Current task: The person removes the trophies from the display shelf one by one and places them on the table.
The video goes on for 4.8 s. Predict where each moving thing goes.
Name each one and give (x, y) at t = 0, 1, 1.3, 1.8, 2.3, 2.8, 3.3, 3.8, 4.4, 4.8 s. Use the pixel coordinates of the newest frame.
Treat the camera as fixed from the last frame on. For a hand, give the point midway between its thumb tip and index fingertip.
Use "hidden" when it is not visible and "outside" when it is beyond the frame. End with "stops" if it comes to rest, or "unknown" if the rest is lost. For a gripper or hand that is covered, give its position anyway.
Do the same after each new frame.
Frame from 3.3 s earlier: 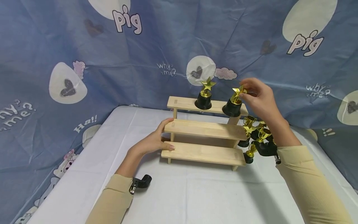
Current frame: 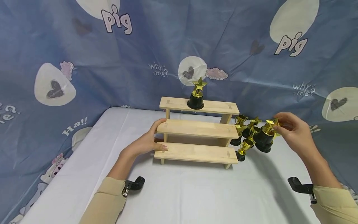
gold star trophy with black base: (266, 136) (263, 142) (259, 145) (256, 148) (257, 149) (256, 149) (254, 152) stops
right hand: (270, 122) (265, 133) (261, 138) (258, 140) (257, 141) (256, 141) (259, 130) (251, 120) (238, 109) (228, 104)

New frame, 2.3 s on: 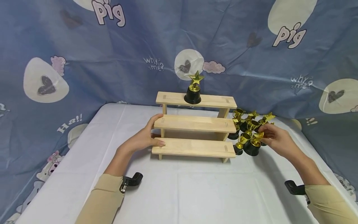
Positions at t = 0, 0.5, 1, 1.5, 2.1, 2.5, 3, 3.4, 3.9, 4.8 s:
right hand: (255, 135) (254, 135) (257, 125) (249, 114) (236, 104) (226, 99) (216, 89) (208, 85) (201, 80) (193, 78)

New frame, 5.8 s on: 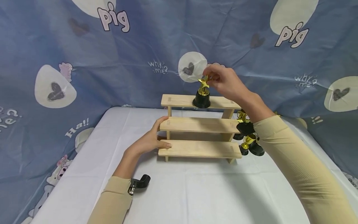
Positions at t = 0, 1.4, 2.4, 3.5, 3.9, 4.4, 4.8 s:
gold star trophy with black base: (203, 95) (221, 99) (230, 101) (242, 103) (248, 104) (253, 105) (261, 106)
right hand: (202, 80) (221, 83) (231, 86) (245, 89) (251, 90) (258, 93) (266, 93)

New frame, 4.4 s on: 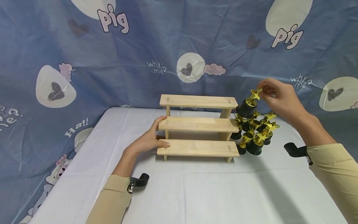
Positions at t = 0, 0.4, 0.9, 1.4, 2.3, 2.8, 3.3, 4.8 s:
gold star trophy with black base: (249, 105) (257, 106) (266, 110) (270, 115) (281, 123) (282, 128) (284, 129) (274, 146)
right hand: (254, 92) (262, 93) (273, 98) (277, 103) (287, 111) (288, 115) (289, 117) (276, 135)

